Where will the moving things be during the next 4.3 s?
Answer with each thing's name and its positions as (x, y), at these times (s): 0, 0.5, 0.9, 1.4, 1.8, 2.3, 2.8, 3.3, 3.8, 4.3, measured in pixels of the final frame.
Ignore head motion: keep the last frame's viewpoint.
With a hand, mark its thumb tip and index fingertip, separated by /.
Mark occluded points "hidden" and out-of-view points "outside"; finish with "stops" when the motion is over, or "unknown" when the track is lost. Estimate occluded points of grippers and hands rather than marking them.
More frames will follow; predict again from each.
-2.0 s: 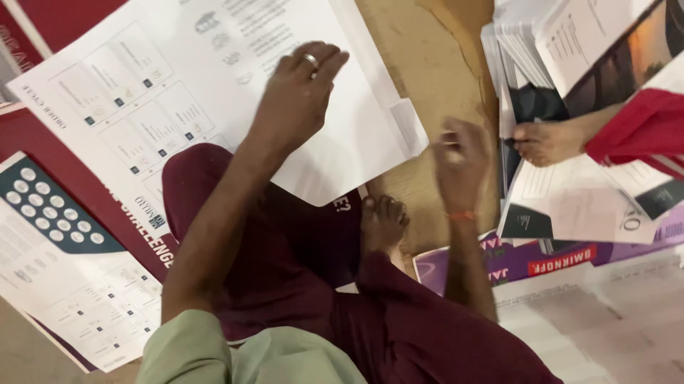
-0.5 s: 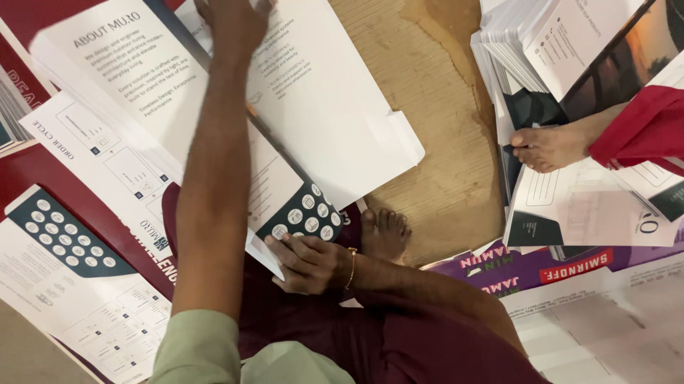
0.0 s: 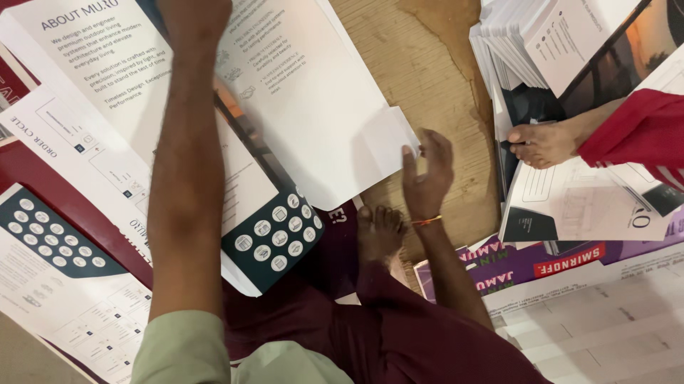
stack of white printed MURO folder sheets: (235, 112) (238, 112) (235, 119) (241, 111) (232, 103) (257, 125) (239, 105) (232, 103) (231, 102) (222, 85)
right hand: (406, 145)/(420, 127) (406, 148)/(408, 131) (404, 141)/(406, 142) (385, 155)/(402, 133) (392, 150)/(393, 112) (276, 272)/(262, 203) (265, 278)/(239, 238) (378, 146)/(394, 114) (414, 141)/(419, 124) (409, 137)/(411, 127)

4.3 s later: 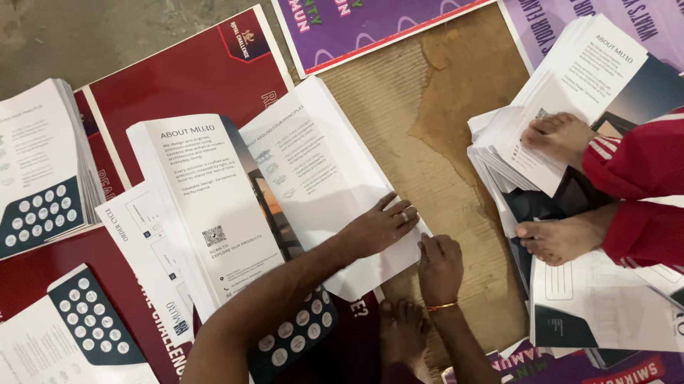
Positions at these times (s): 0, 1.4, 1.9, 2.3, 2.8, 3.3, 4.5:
stack of white printed MURO folder sheets: (267, 197) (284, 215) (286, 210) (268, 221) (278, 214) (278, 190) (284, 183)
left hand: (399, 232)/(410, 218) (330, 130)/(309, 96) (302, 135)/(275, 102) (263, 122)/(258, 114) (302, 136)/(305, 105) (399, 221)/(406, 209) (315, 83)/(303, 58)
right hand: (422, 243)/(422, 234) (298, 341)/(291, 275) (308, 308)/(302, 273) (414, 235)/(432, 216) (418, 231)/(422, 219) (414, 229)/(420, 217) (283, 375)/(259, 309)

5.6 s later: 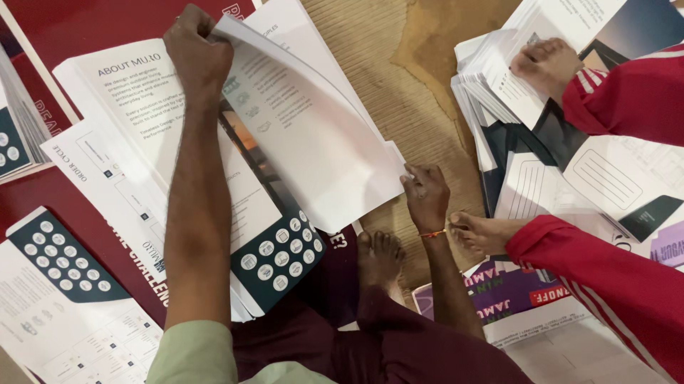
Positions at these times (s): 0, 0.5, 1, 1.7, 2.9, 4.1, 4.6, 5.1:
stack of white printed MURO folder sheets: (248, 144) (251, 141) (254, 136) (248, 133) (256, 148) (263, 157) (253, 141) (250, 147)
left hand: (216, 32)/(210, 31) (367, 159)/(394, 143) (369, 169)/(385, 157) outside (268, 48)/(266, 27) (278, 39)/(274, 11) (280, 29)/outside (243, 44)/(237, 21)
right hand: (402, 178)/(409, 164) (401, 182)/(404, 172) (388, 185)/(398, 173) (256, 321)/(228, 260) (405, 186)/(409, 172) (309, 205)/(306, 157) (259, 304)/(235, 257) (333, 205)/(335, 175)

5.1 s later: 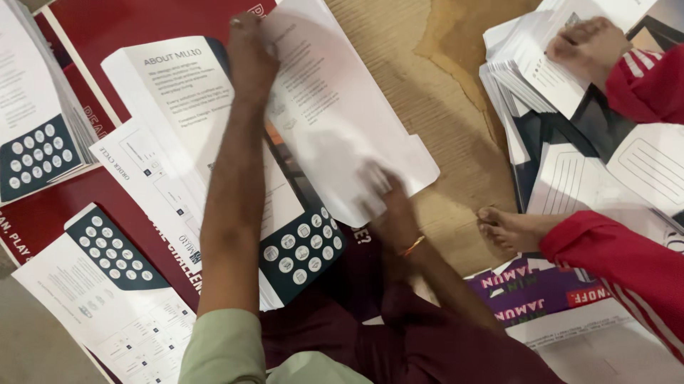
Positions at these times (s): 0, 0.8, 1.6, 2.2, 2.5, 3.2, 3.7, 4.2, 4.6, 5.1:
stack of white printed MURO folder sheets: (276, 144) (276, 138) (279, 136) (278, 135) (279, 130) (269, 133) (296, 136) (283, 134) (275, 115) (270, 128)
left hand: (267, 41)/(260, 17) (402, 155)/(426, 140) (401, 163)/(414, 148) (398, 164)/(414, 147) (399, 162)/(414, 149) (357, 101)/(386, 75) (269, 27)/(282, 6) (317, 68)/(291, 26) (339, 81)/(349, 53) (401, 152)/(419, 134)
right hand: (359, 201)/(360, 171) (431, 174)/(432, 168) (416, 179)/(427, 164) (420, 187)/(429, 170) (412, 183)/(430, 164) (426, 182)/(439, 160) (284, 261)/(291, 196) (309, 232)/(303, 194) (427, 157)/(431, 143) (398, 180)/(414, 155)

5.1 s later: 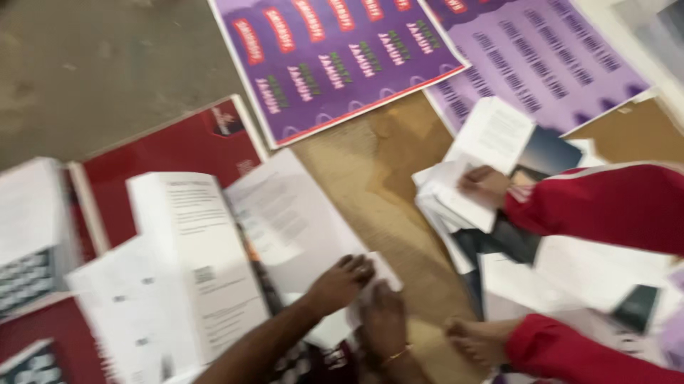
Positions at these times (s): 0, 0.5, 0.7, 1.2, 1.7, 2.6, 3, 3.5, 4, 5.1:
stack of white printed MURO folder sheets: (254, 261) (253, 251) (254, 243) (258, 238) (247, 247) (261, 251) (267, 245) (282, 242) (275, 243) (266, 249)
left hand: (364, 278)/(376, 263) (359, 274)/(373, 261) (351, 280)/(362, 267) (357, 282)/(373, 268) (355, 278)/(368, 265) (368, 270)/(374, 263) (358, 236)/(364, 229) (305, 186)/(286, 165) (290, 196)/(266, 167) (345, 248)/(370, 233)
right hand: (364, 304)/(375, 280) (369, 294)/(379, 274) (380, 294)/(382, 283) (380, 285)/(381, 276) (372, 291)/(372, 280) (377, 280)/(382, 271) (347, 297)/(354, 264) outside/(261, 333) outside/(266, 342) (386, 274)/(385, 270)

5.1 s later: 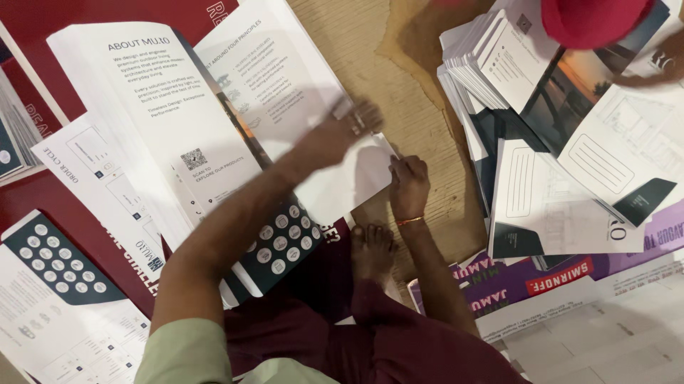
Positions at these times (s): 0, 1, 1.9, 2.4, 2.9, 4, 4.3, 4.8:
stack of white printed MURO folder sheets: (244, 133) (245, 142) (241, 135) (241, 132) (235, 128) (227, 129) (235, 137) (234, 135)
left hand: (342, 132)/(376, 113) (262, 38)/(261, 11) (292, 110)/(301, 86) (291, 107)/(297, 93) (288, 107)/(295, 95) (286, 111)/(294, 97) (287, 116)/(295, 103) (283, 109)/(291, 99)
right hand: (391, 165)/(390, 160) (313, 224)/(316, 163) (344, 219)/(357, 194) (353, 228)/(362, 214) (359, 231)/(364, 222) (355, 215)/(358, 214) (357, 236)/(362, 229) (355, 231)/(360, 222)

